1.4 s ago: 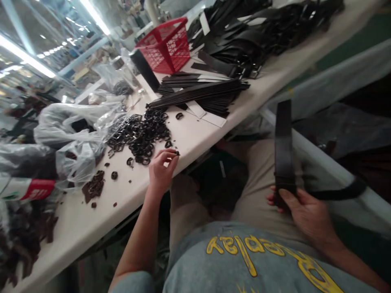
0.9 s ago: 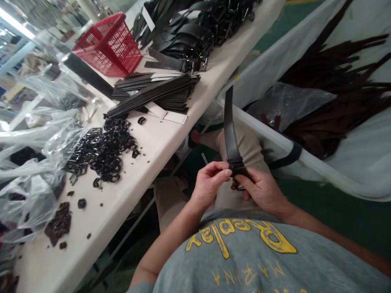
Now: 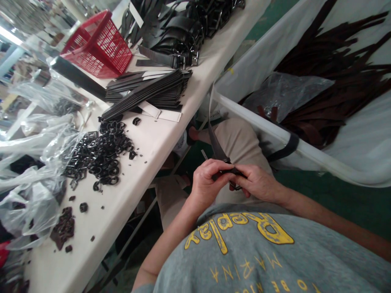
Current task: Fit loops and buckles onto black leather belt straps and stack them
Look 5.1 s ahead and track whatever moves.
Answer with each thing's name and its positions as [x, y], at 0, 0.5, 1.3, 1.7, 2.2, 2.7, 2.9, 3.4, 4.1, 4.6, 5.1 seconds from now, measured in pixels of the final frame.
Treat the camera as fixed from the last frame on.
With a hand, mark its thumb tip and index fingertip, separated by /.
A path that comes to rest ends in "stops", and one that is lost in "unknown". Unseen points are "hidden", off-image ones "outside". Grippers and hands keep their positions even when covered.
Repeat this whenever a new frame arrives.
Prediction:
black leather belt with buckle: [218, 150] [213, 153] [213, 156] [216, 168] [212, 172] [212, 172] [213, 174] [214, 175] [212, 172] [197, 167] [199, 171]
small black belt loop: hidden hidden hidden hidden hidden [223, 186] [223, 186] [221, 186] [217, 177] [215, 178] [219, 179]
left hand: [235, 174]/[235, 169] [235, 176]/[238, 172] [234, 179]/[235, 177] [226, 185]/[227, 186] [220, 188]/[222, 177] [222, 190]/[223, 187] [224, 189]/[224, 185] [221, 191]/[223, 185] [209, 179]/[212, 180] [214, 175]/[220, 173] [222, 181]/[228, 179]
right hand: [225, 175]/[227, 181] [228, 180]/[229, 184] [228, 185]/[224, 188] [222, 194]/[224, 199] [224, 200]/[217, 196] [224, 196]/[221, 193] [225, 195]/[221, 192] [223, 194]/[221, 190] [217, 186]/[217, 187] [216, 187]/[216, 187] [216, 188]/[212, 185]

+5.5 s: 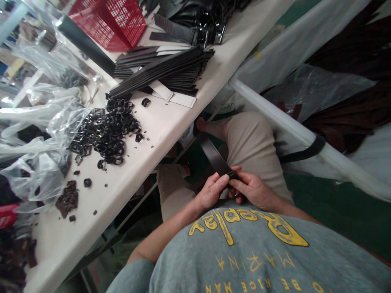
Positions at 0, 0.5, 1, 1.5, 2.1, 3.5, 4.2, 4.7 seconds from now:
black leather belt with buckle: [215, 158] [231, 158] outside [191, 31] stops
black leather belt strap: hidden hidden hidden hidden [145, 64] [259, 155] [280, 177] [281, 179]
left hand: [229, 176]/[240, 169] [223, 174]/[228, 162] [212, 182]/[213, 174] [205, 171]/[209, 168] [205, 171]/[208, 167] [182, 145]/[187, 142] [204, 177]/[203, 165] [210, 181]/[207, 167]
right hand: [225, 180]/[223, 178] [246, 168]/[233, 165] outside [187, 50]/[190, 53] [180, 66]/[184, 59] unknown

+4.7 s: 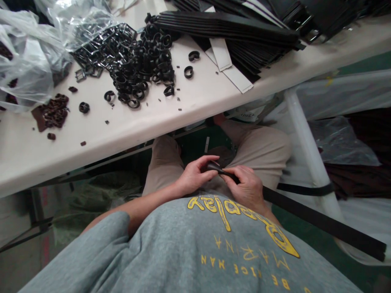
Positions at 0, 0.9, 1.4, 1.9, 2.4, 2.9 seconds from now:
black leather belt strap: [281, 201] hidden hidden [239, 166] [240, 159] [233, 168]
small black belt loop: [109, 97] [109, 97] [108, 95] [161, 118] [219, 143] [219, 153]
left hand: [217, 173]/[220, 159] [169, 130]/[171, 135] [109, 95]/[111, 92] [163, 117]/[156, 118] [221, 144]/[217, 144] [228, 151]/[224, 150]

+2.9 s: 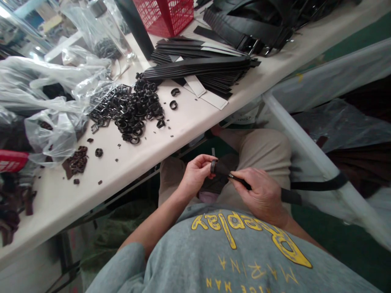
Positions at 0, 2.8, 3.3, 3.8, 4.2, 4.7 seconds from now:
metal belt buckle: hidden [94, 127] [89, 128] [148, 139] [216, 156] [228, 166]
left hand: [220, 164]/[218, 163] [97, 126]/[95, 127] [88, 125]/[90, 126] [140, 130]/[143, 134] [208, 152]/[207, 156] [225, 166]/[221, 168]

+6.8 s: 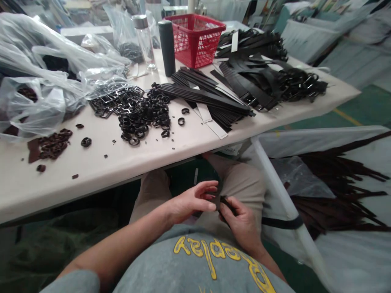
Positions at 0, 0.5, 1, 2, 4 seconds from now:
black leather belt strap: [225, 203] [223, 208] [221, 226] [262, 186] [260, 177]
small black belt loop: hidden hidden [220, 226] [253, 194] [254, 189]
metal belt buckle: [221, 200] [213, 197] [196, 205] [243, 207] hidden
left hand: [216, 211]/[218, 185] [213, 208]/[214, 193] [196, 208]/[196, 202] [249, 216]/[240, 216] [182, 120]/[185, 123]
right hand: [219, 203]/[221, 213] [213, 210]/[216, 216] [234, 239]/[225, 224] [236, 223]/[231, 199] [244, 200]/[236, 203]

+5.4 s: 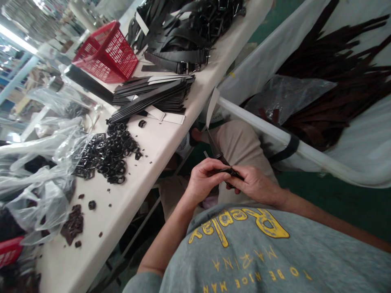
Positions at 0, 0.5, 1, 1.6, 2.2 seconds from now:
left hand: [232, 175]/[228, 171] [224, 176]/[230, 176] [217, 162]/[214, 158] [217, 157]/[224, 158] [226, 167]/[227, 162]
right hand: [222, 178]/[226, 183] [223, 177]/[223, 181] [226, 170]/[227, 179] [224, 173]/[227, 181] [221, 173]/[224, 180]

